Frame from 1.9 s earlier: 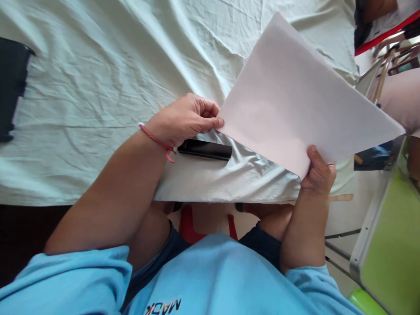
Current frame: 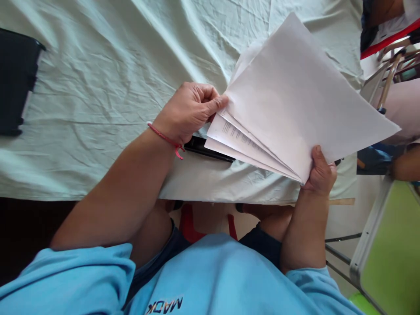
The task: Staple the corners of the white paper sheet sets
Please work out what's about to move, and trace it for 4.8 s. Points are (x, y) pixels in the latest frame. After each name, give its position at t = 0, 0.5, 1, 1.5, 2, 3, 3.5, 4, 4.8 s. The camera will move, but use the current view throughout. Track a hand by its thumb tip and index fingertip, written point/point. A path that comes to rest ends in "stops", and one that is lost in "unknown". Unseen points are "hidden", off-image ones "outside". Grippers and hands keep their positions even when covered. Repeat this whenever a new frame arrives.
stack of white paper sheets: (301, 101) (297, 98) (298, 96) (302, 79) (315, 81) (303, 93) (303, 96) (295, 109) (301, 130)
left hand: (242, 101)/(216, 112) (243, 96)/(217, 104) (242, 87)/(223, 110) (252, 84)/(228, 90) (241, 86)/(215, 86) (220, 112)/(231, 113) unknown
right hand: (316, 144)/(321, 141) (315, 145)/(319, 141) (315, 145)/(320, 141) (313, 145)/(320, 141) (315, 149)/(330, 146) (303, 147)/(313, 143) (313, 146)/(320, 144) (306, 146)/(314, 144) (311, 156)/(317, 154)

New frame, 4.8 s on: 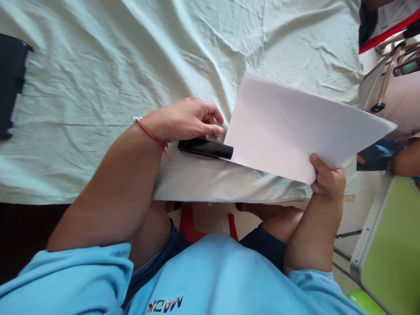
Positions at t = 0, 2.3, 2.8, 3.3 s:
stack of white paper sheets: (299, 127) (297, 116) (299, 116) (300, 111)

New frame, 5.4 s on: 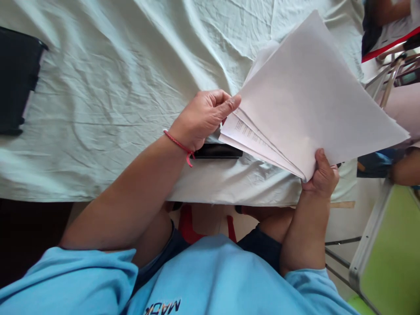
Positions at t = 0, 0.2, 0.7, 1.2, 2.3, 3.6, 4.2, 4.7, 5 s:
stack of white paper sheets: (314, 103) (311, 99) (305, 98) (316, 88) (308, 96) (307, 111) (308, 129) (307, 131) (305, 133)
left hand: (240, 100)/(233, 113) (244, 97)/(230, 107) (239, 90)/(223, 106) (236, 96)/(235, 105) unknown
right hand: (319, 148)/(324, 145) (317, 148)/(322, 144) (312, 149)/(320, 143) (323, 149)/(329, 145) (304, 149)/(320, 145) (309, 152)/(319, 149) (313, 159)/(325, 154) (312, 159)/(322, 155) (312, 161)/(321, 156)

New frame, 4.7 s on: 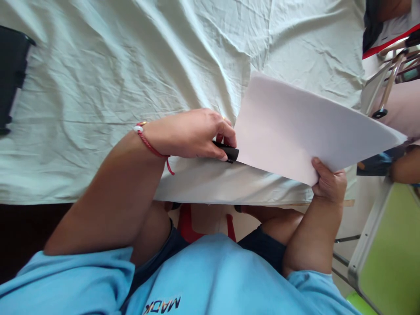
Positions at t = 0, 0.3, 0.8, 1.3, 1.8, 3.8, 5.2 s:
stack of white paper sheets: (306, 129) (304, 131) (302, 127) (305, 101) (295, 106) (306, 87) (302, 108)
black stapler: (222, 151) (222, 151) (224, 157) (211, 161) stops
left hand: (227, 155)/(233, 154) (225, 153)/(230, 153) (225, 161)/(227, 159) (228, 109)/(222, 107) (234, 114)/(222, 121) (232, 87)/(219, 108) (224, 116)/(227, 111)
right hand: (311, 158)/(321, 153) (311, 159)/(320, 155) (309, 154)/(317, 152) (312, 147)/(320, 144) (310, 143)/(315, 142) (313, 145)/(319, 143) (298, 151)/(313, 145)

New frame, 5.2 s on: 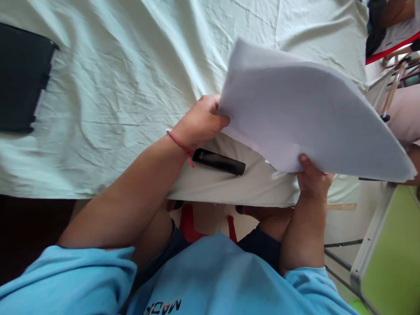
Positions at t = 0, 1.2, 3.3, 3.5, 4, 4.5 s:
stack of white paper sheets: (307, 112) (332, 93) (313, 110) (314, 108) (319, 104) (320, 102)
left hand: (231, 118)/(235, 114) (252, 118)/(235, 125) (253, 129)/(246, 126) (248, 120)/(248, 108) (243, 124)/(233, 128) (245, 127)/(238, 128)
right hand: (302, 154)/(317, 148) (325, 154)/(336, 148) unknown

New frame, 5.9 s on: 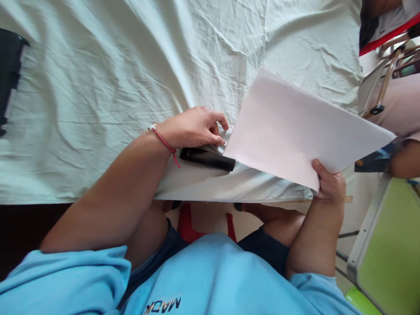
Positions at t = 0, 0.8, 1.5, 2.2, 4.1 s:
stack of white paper sheets: (299, 131) (303, 140) (295, 131) (298, 132) (291, 104)
black stapler: (208, 159) (216, 161) (207, 151) (208, 154) (207, 149)
left hand: (224, 145)/(228, 135) (224, 170)/(225, 160) (223, 150)/(225, 147) (223, 151)/(221, 151) (233, 116)/(226, 128)
right hand: (312, 159)/(318, 155) (312, 162)/(318, 159) (308, 157)/(315, 154) (309, 157)/(316, 153) (309, 143)/(316, 141)

